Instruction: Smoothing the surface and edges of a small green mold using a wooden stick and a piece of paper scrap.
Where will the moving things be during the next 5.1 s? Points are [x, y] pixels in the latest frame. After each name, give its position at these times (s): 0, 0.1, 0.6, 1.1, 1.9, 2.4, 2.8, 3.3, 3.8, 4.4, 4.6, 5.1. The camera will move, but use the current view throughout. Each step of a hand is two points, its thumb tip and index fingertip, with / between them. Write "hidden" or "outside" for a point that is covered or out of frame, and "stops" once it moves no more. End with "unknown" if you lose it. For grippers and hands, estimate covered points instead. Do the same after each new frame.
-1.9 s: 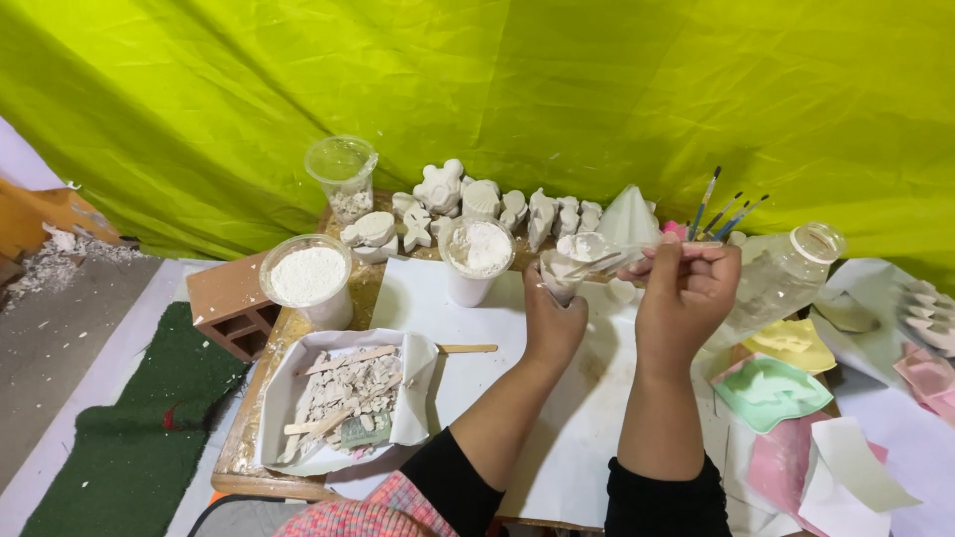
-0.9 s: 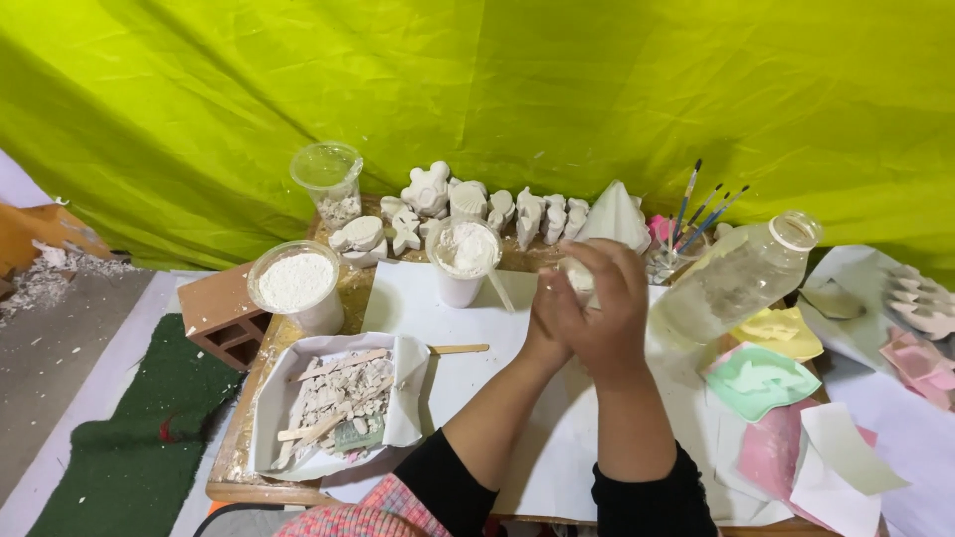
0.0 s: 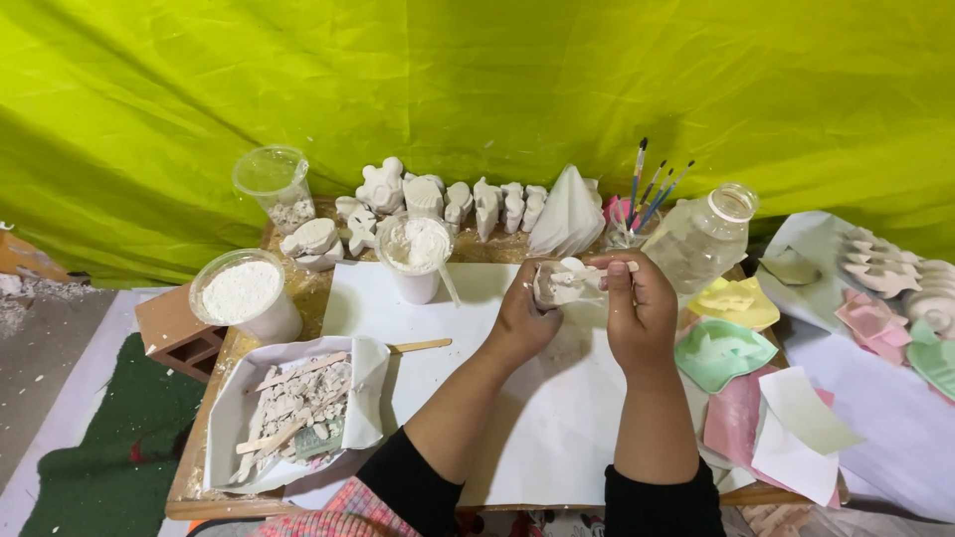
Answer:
wooden stirring stick: [597, 274] [591, 274] [588, 274] [584, 273] [579, 285] [587, 283] [589, 275] [578, 282] [587, 276] [574, 274] stops
right hand: [612, 259]/[588, 261] [603, 261]/[582, 266] [578, 265]/[571, 279] [580, 265]/[571, 279] [579, 270]/[571, 291] [595, 268]/[580, 286] [586, 267]/[577, 282] [576, 270]/[568, 287] [580, 277]/[603, 242] [695, 363]/[716, 333] [694, 365]/[711, 335] [700, 369]/[729, 344]

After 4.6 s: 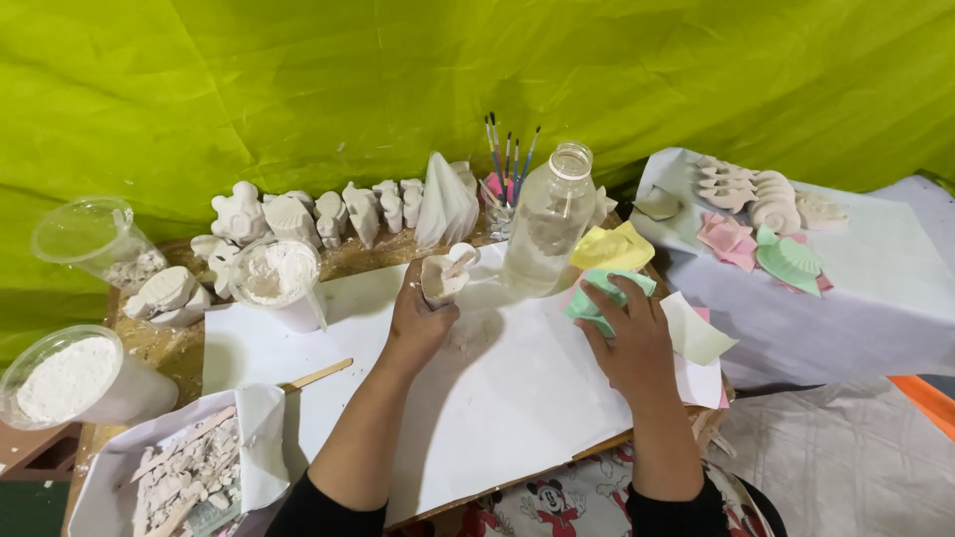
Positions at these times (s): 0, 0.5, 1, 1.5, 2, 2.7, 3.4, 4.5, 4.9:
small plaster mixing cup: [440, 277] [439, 276] [434, 270] [450, 287] [478, 314] [488, 325] stops
wooden stirring stick: [461, 261] [458, 257] [452, 249] [475, 286] [514, 325] [527, 335] [526, 345] [536, 318] [525, 323]
small green mold: [607, 298] [609, 315] [591, 315] [488, 336] [496, 356] stops
left hand: [453, 315]/[449, 271] [450, 311]/[449, 266] [449, 302]/[431, 253] [459, 310]/[454, 274] [473, 341]/[487, 300] [465, 341]/[496, 302] [465, 341]/[500, 304] [463, 347]/[497, 321] [465, 345]/[497, 312]
right hand: [581, 319]/[589, 287] [589, 320]/[608, 291] [592, 350]/[613, 324] [488, 381]/[501, 357] [524, 356]/[541, 316] [536, 339]/[532, 333] [529, 344]/[521, 345] [558, 325]/[565, 318] [544, 328]/[548, 322]

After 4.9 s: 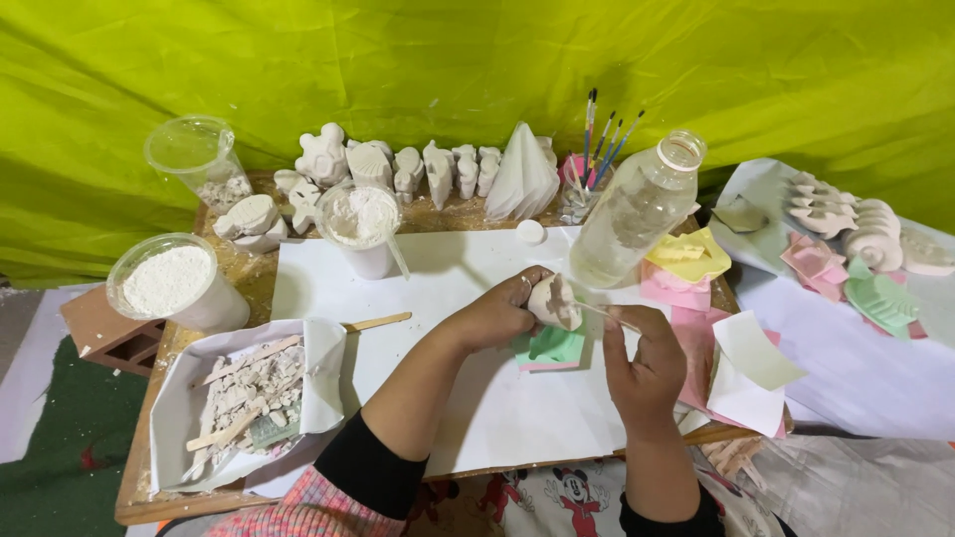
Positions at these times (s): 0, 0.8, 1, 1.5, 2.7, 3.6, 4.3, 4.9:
small plaster mixing cup: [554, 301] [539, 271] [537, 275] [551, 290] [540, 281] [544, 285] [535, 267] [547, 278]
wooden stirring stick: [597, 310] [603, 266] [593, 270] [574, 261] [604, 276] [605, 261] [578, 274] [565, 275]
left hand: [526, 322]/[564, 295] [537, 305]/[552, 254] [538, 307]/[556, 253] [540, 317]/[556, 280] [533, 320]/[554, 271] [533, 319]/[553, 272] [545, 304]/[549, 252] [544, 312]/[554, 263]
right hand: [616, 319]/[622, 313] [610, 264]/[608, 257] [598, 267]/[592, 258] [606, 256]/[598, 250] [635, 268]/[652, 264] [629, 253]/[641, 249] [602, 269]/[607, 276] [580, 272]/[577, 280]

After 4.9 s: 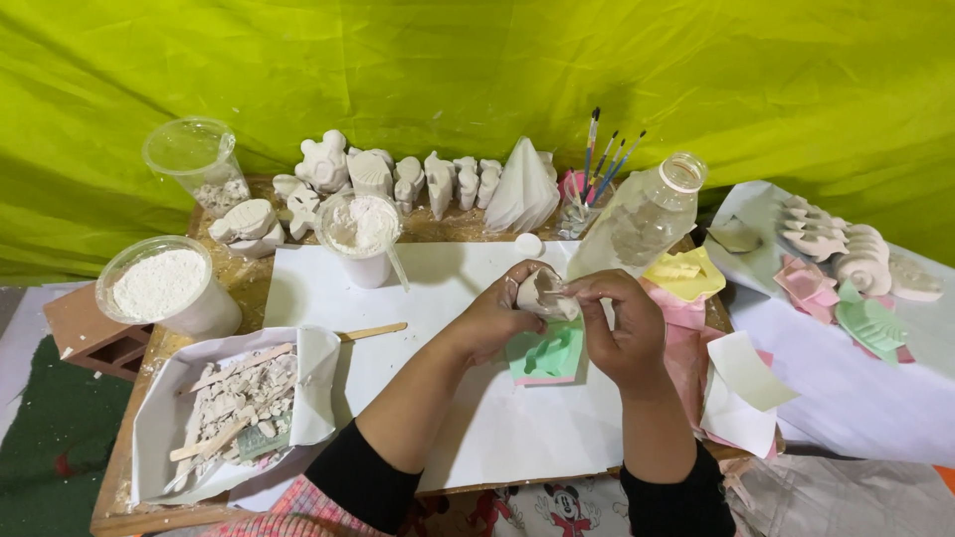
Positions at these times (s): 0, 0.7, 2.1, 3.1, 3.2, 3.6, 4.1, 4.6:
small plaster mixing cup: [546, 294] [548, 297] [544, 322] stops
wooden stirring stick: [567, 292] [567, 290] [588, 336] [579, 341] [579, 338] [592, 335] [616, 344] [604, 354]
left hand: [543, 328]/[554, 279] [544, 329]/[557, 282] [511, 326]/[567, 303] [514, 327]/[569, 315] stops
right hand: [581, 290]/[579, 298] [578, 283]/[571, 289] [592, 338]/[598, 328] [591, 339]/[580, 346] [595, 339]/[585, 345] [611, 340]/[610, 341] [646, 331]/[648, 320] [619, 341]/[620, 323]

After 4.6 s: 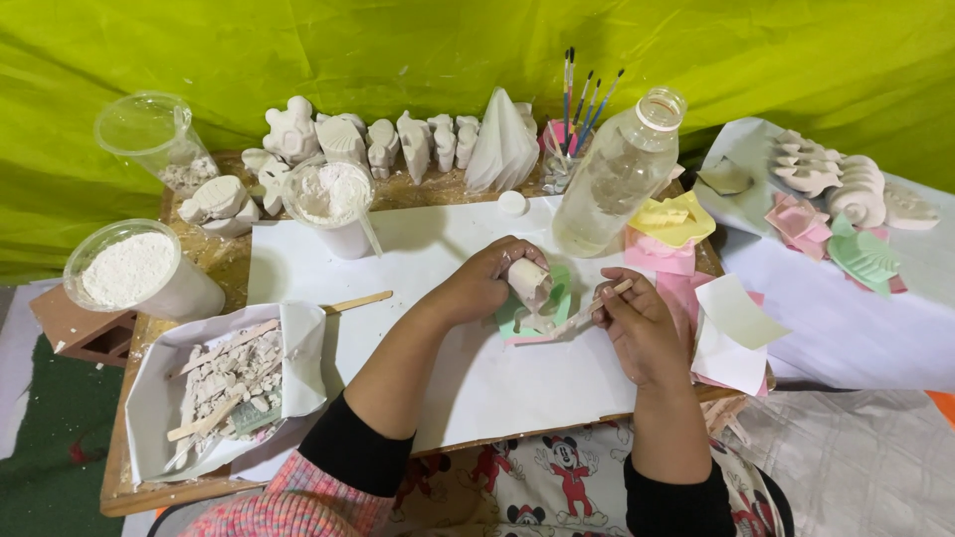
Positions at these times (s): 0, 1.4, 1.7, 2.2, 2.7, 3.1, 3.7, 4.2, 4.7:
small plaster mixing cup: [530, 283] [543, 294] [548, 288] [555, 293] [556, 290] [558, 291] [552, 294] [544, 285] [534, 273]
wooden stirring stick: [591, 307] [565, 305] [576, 303] [578, 301] [580, 296] [597, 302] [594, 302] [590, 296] [586, 313]
left hand: [493, 285]/[546, 269] [515, 284]/[558, 282] [525, 276]/[560, 276] [543, 290]/[567, 282] [551, 312]/[564, 279] [545, 311]/[565, 279] [532, 300]/[567, 286] [520, 281]/[558, 273] [507, 270]/[548, 257]
right hand: [605, 293]/[605, 275] [575, 312]/[569, 310] [592, 305]/[586, 304] [588, 307]/[582, 306] [588, 307]/[586, 302] [596, 305]/[605, 305] [598, 305]/[607, 316] [602, 303]/[614, 319] [605, 305]/[616, 314]

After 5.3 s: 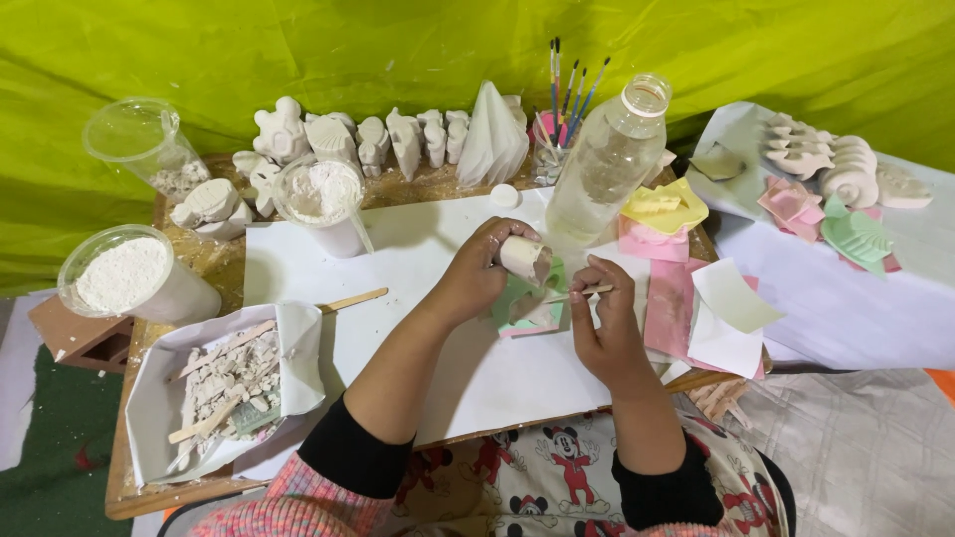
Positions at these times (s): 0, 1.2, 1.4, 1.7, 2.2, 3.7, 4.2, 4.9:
small plaster mixing cup: [524, 258] [532, 256] [530, 259] [529, 259] [534, 267] [541, 272] [546, 280] [550, 285]
left hand: [495, 272]/[538, 239] [510, 255]/[534, 228] [507, 232]/[535, 227] [504, 230]/[529, 227] [512, 238]/[533, 234] [517, 246]/[539, 247] [523, 255]/[547, 258] [527, 261]/[550, 263]
right hand: [579, 295]/[590, 259] [578, 301]/[577, 273] [578, 302]/[574, 278] [597, 301]/[599, 285] [597, 297]/[594, 296] [587, 313]/[589, 312] [584, 316]/[585, 311] [596, 312]/[593, 308]

